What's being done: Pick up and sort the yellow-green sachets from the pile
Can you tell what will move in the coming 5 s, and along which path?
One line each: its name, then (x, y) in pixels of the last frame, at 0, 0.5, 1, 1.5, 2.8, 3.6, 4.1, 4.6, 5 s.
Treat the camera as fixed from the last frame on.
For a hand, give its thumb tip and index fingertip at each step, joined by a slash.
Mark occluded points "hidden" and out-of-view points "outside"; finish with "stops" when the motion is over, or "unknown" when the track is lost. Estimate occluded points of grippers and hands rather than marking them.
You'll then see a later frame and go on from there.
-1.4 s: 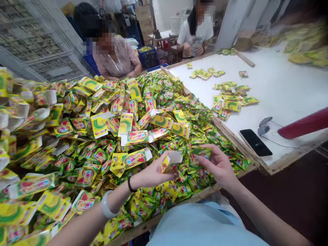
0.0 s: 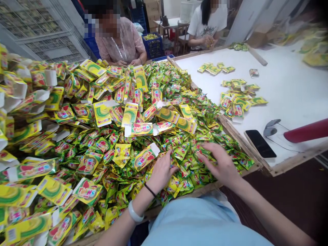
small yellow carton: (145, 156) (149, 153) (176, 175) (183, 188) (258, 92) stops
small yellow carton: (139, 129) (139, 129) (139, 129) (139, 129) (139, 129) (139, 129) (139, 129) (152, 147) (133, 172)
bunch of yellow-green sachets: (202, 150) (191, 157) (187, 165) (190, 181) hidden hidden hidden hidden hidden
bunch of yellow-green sachets: hidden hidden hidden hidden hidden (176, 153) (182, 149) (172, 147) (154, 152)
left hand: (178, 168)/(174, 152) (155, 158)/(150, 145) (186, 185)/(180, 163) (189, 202)/(189, 173) (161, 156)/(162, 156) (173, 152)/(173, 158) (145, 140)/(148, 140) (147, 149)/(149, 148) (137, 190)/(142, 175)
right hand: (204, 158)/(204, 148) (189, 162)/(185, 157) (185, 168)/(180, 163) (198, 186)/(193, 190) (196, 155)/(206, 149) (181, 149)/(179, 150) (179, 150)/(178, 150) (171, 153)/(169, 151) (151, 159)/(148, 156)

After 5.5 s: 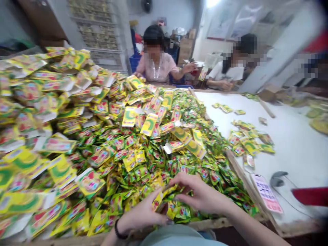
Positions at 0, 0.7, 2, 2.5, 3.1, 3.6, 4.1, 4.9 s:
small yellow carton: (173, 147) (173, 147) (173, 147) (173, 165) (161, 174) (171, 197) (175, 200) (254, 132)
bunch of yellow-green sachets: hidden hidden (185, 169) (184, 168) (173, 186) (178, 192) (180, 205) hidden
left hand: (171, 224)/(173, 187) (164, 177)/(169, 177) (180, 169)/(181, 169) (170, 166)/(177, 167) (161, 171)/(170, 166) (181, 208)/(184, 194) (186, 226)/(188, 203) (160, 169)/(159, 173)
right hand: (179, 198)/(171, 191) (207, 152)/(209, 148) (187, 174)/(187, 166) (187, 178)/(181, 174) (173, 190)/(172, 185) (185, 195)/(173, 197) (182, 217)/(175, 216) (188, 174)/(187, 177)

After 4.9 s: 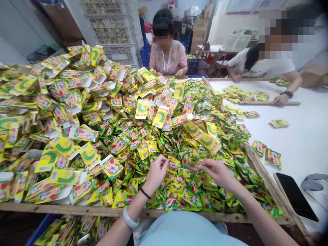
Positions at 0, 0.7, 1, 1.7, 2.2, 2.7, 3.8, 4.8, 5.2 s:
small yellow carton: (160, 116) (160, 116) (166, 122) (178, 176) (252, 137) (278, 125) stops
small yellow carton: (181, 120) (181, 120) (181, 120) (181, 120) (181, 120) (181, 120) (181, 120) (177, 161) (180, 176)
bunch of yellow-green sachets: (192, 167) (196, 157) (206, 157) (186, 179) hidden hidden hidden hidden hidden
bunch of yellow-green sachets: hidden hidden hidden hidden hidden hidden (185, 151) (192, 152) (190, 176)
left hand: (170, 160)/(169, 164) (177, 128)/(173, 119) (169, 131)/(166, 116) (186, 196)/(190, 175) (167, 160)/(171, 147) (156, 150)/(157, 145) (183, 155)/(183, 148) (191, 177)/(188, 168) (192, 200)/(192, 185)
right hand: (199, 167)/(197, 169) (192, 159)/(190, 157) (205, 161)/(205, 156) (194, 183)/(188, 177) (251, 149)/(257, 141) (187, 162)/(185, 157) (191, 151)/(193, 145) (194, 156)/(194, 150) (197, 181)/(190, 175)

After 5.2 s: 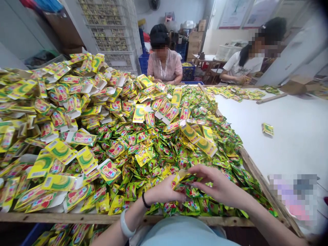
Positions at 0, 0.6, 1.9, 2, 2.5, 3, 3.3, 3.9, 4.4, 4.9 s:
small yellow carton: (178, 180) (256, 110) stops
small yellow carton: (190, 133) (190, 133) (190, 133) (190, 133) (193, 142) (183, 186) (187, 194) (189, 198) (189, 195) (194, 192)
bunch of yellow-green sachets: hidden hidden (203, 162) (213, 162) (230, 157) (192, 185) (193, 194) (196, 198) hidden hidden
left hand: (190, 202)/(190, 188) (157, 163)/(155, 151) (199, 159)/(201, 158) (199, 149)/(205, 145) (196, 147)/(199, 144) (193, 199)/(195, 180) (196, 216)/(198, 181) (199, 219)/(200, 187) (197, 219)/(197, 186) (196, 219)/(189, 169)
right hand: (195, 183)/(188, 178) (229, 149)/(232, 138) (205, 163)/(203, 157) (211, 162)/(211, 160) (227, 160)/(228, 156) (196, 189)/(187, 183) (201, 199)/(195, 198) (200, 196)/(195, 194) (194, 194)/(196, 199) (210, 192)/(207, 198)

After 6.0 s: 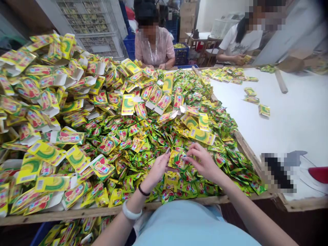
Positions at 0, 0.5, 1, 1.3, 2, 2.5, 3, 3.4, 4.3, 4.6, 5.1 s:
small yellow carton: (202, 137) (202, 137) (192, 139) (174, 166) (178, 179) (182, 181) (182, 180) (184, 183) (246, 81) stops
small yellow carton: (128, 105) (128, 105) (128, 105) (128, 105) (128, 105) (128, 105) (128, 105) (128, 105) (128, 105) (126, 105) (125, 113)
bunch of yellow-green sachets: (177, 159) (197, 163) (218, 148) (181, 155) (183, 180) hidden hidden hidden hidden hidden hidden
bunch of yellow-green sachets: hidden hidden hidden hidden hidden hidden hidden hidden (171, 163) (182, 158) (185, 155)
left hand: (172, 153)/(179, 157) (190, 165)/(194, 146) (194, 149)/(197, 141) (189, 180)/(184, 173) (186, 197)/(190, 177) (193, 201)/(195, 193) (189, 188)/(187, 193) (191, 193)/(188, 194) (169, 161)/(172, 158) (137, 126)/(141, 117) (119, 119)/(125, 112)
right hand: (185, 159)/(186, 160) (200, 167)/(199, 169) (217, 152)/(214, 149) (185, 160)/(179, 155) (190, 184)/(186, 187) (187, 190)/(185, 186) (191, 183)/(191, 175) (193, 184)/(192, 178) (175, 157)/(175, 156) (181, 154)/(181, 155) (184, 159)/(182, 149)

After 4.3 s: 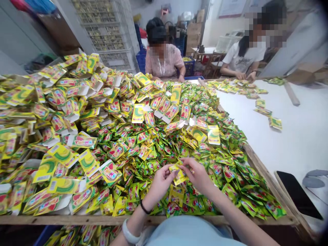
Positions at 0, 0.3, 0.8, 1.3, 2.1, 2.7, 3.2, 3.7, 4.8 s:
small yellow carton: (138, 113) (138, 113) (136, 120) (162, 168) (185, 190) (235, 145) (265, 124) stops
small yellow carton: (149, 118) (149, 118) (149, 118) (149, 118) (149, 118) (149, 118) (149, 118) (149, 118) (183, 181)
bunch of yellow-green sachets: (178, 173) (189, 168) (193, 166) (193, 175) (193, 190) hidden hidden hidden hidden
bunch of yellow-green sachets: hidden hidden hidden hidden hidden hidden hidden (180, 169) (189, 177)
left hand: (177, 171)/(180, 168) (147, 134)/(151, 125) (132, 126)/(137, 120) (176, 169)/(181, 165) (197, 216)/(200, 189) (185, 182)/(187, 166) (168, 175)/(166, 169) (177, 168)/(180, 169) (193, 190)/(192, 173)
right hand: (183, 167)/(182, 166) (189, 164)/(188, 165) (193, 169)/(190, 160) unknown

